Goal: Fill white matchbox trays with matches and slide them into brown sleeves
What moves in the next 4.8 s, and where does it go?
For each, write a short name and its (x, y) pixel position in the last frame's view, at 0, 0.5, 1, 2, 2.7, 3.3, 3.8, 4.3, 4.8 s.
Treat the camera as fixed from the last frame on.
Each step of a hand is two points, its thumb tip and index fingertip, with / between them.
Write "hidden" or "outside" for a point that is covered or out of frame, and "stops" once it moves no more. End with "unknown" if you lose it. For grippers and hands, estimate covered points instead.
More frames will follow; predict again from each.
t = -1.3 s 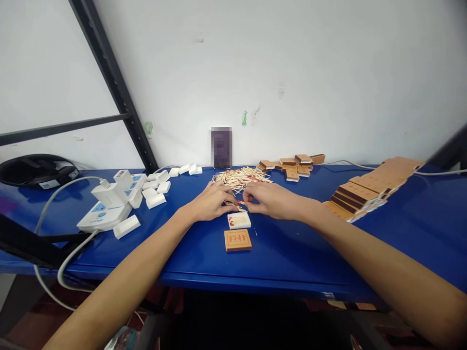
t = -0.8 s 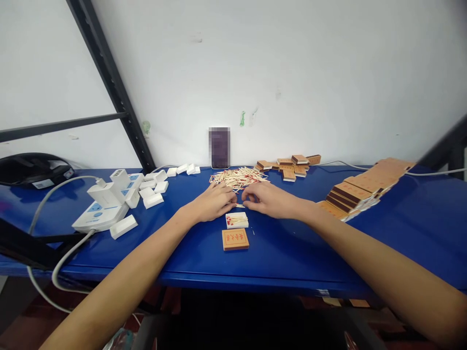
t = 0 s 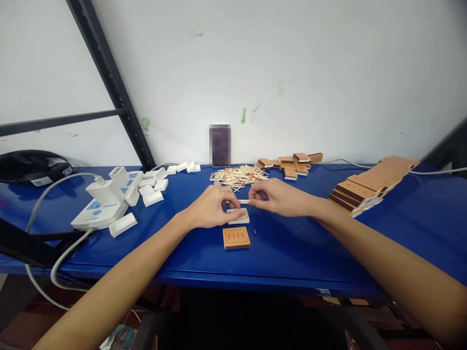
small bunch of matches: (244, 201) (241, 212) (236, 214) hidden hidden hidden hidden hidden hidden
small bunch of matches: hidden (232, 201) (232, 201) (232, 201) (230, 201) (235, 208) (235, 211) hidden hidden
left hand: (244, 210)/(238, 212) (228, 201)/(229, 203) (231, 213)/(236, 216) (227, 200)/(227, 198) (227, 201)/(221, 206) (237, 210)/(231, 212) (227, 208)/(231, 214) (238, 216)/(234, 214) (236, 217)/(233, 214)
right hand: (251, 204)/(254, 207) (244, 214)/(246, 216) (240, 222)/(241, 219) (238, 213)/(239, 210) (238, 220)/(237, 213) (245, 200)/(239, 202) (242, 210)/(240, 214) (244, 209)/(240, 212) (234, 209)/(241, 212)

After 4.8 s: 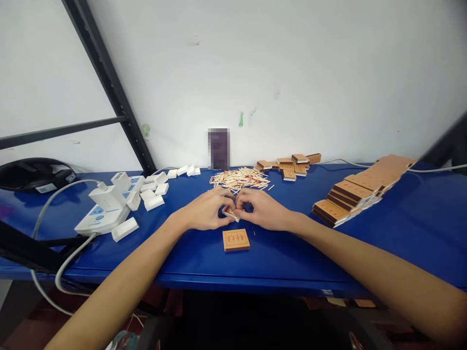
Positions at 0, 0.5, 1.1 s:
left hand: (236, 219)/(233, 216) (236, 214)/(237, 206) (238, 214)/(236, 209)
right hand: (233, 211)/(240, 214) (243, 203)/(238, 204) (240, 205)/(239, 206)

